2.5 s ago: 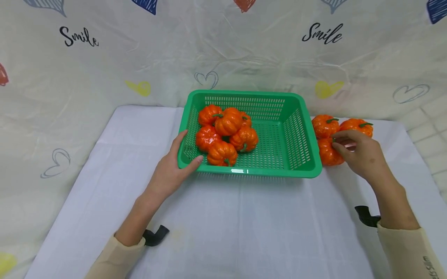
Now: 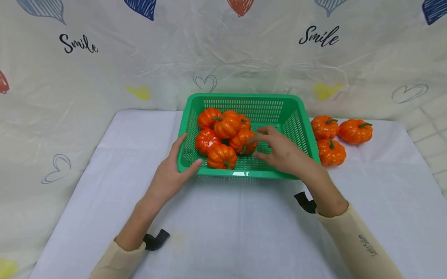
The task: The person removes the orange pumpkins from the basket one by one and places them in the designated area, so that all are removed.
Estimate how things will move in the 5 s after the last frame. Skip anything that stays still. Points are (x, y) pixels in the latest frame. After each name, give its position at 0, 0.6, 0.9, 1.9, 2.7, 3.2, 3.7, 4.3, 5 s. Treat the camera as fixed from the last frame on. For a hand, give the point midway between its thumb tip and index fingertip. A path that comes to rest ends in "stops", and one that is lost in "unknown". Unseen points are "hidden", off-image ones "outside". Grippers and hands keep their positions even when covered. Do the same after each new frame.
orange toy pumpkin: (243, 142) (243, 142) (244, 142) (254, 144) (264, 141) (268, 140) (273, 138) (283, 129) (309, 125)
right hand: (256, 152) (253, 154) (253, 155) (258, 155) (268, 148) (274, 145) (280, 140) (293, 131) (322, 128)

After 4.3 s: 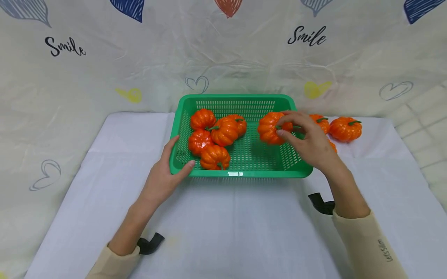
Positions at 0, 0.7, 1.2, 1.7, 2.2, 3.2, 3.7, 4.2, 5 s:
orange toy pumpkin: (275, 129) (301, 123) (336, 124) (351, 133) (362, 143) (356, 156) stops
right hand: (284, 130) (312, 126) (343, 127) (366, 134) (374, 141) (370, 152) (369, 150) (373, 145) (361, 131)

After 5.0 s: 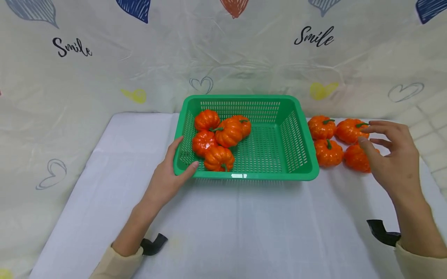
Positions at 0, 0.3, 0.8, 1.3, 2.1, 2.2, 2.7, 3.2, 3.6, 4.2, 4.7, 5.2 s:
right hand: (370, 133) (354, 133) (323, 128) (301, 127) (272, 131) (269, 132) (256, 134) (249, 133) (241, 132) (238, 136) stops

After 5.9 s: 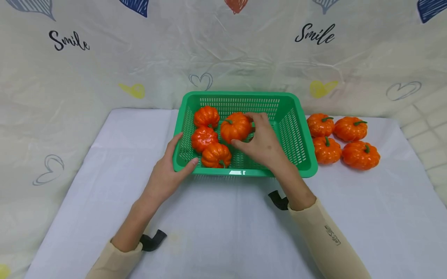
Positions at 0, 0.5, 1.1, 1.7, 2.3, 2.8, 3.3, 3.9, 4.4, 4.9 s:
orange toy pumpkin: (235, 129) (242, 126) (261, 124) (288, 124) (327, 130) (351, 141) (353, 155) (346, 167) (335, 176) (331, 181)
right hand: (244, 128) (253, 125) (273, 124) (302, 125) (344, 131) (364, 143) (365, 158) (358, 170) (346, 178) (343, 183)

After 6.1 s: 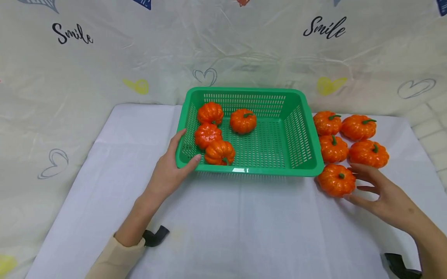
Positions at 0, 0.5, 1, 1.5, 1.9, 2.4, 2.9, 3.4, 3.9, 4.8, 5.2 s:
right hand: (351, 180) (362, 160) (359, 150) (338, 144) (316, 139) (289, 140) (270, 141) (257, 145) (237, 145) (227, 150) (227, 151)

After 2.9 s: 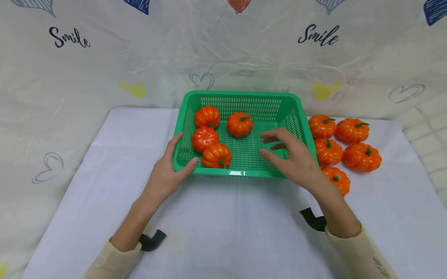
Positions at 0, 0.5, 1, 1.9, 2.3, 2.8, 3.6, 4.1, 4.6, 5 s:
orange toy pumpkin: (217, 156) (217, 156) (217, 156) (217, 156) (218, 156) (223, 156) (228, 142) (233, 140) (240, 136) (249, 134)
right hand: (266, 144) (254, 148) (234, 148) (224, 153) (224, 154) (228, 153) (234, 133) (242, 131) (248, 129) (258, 126)

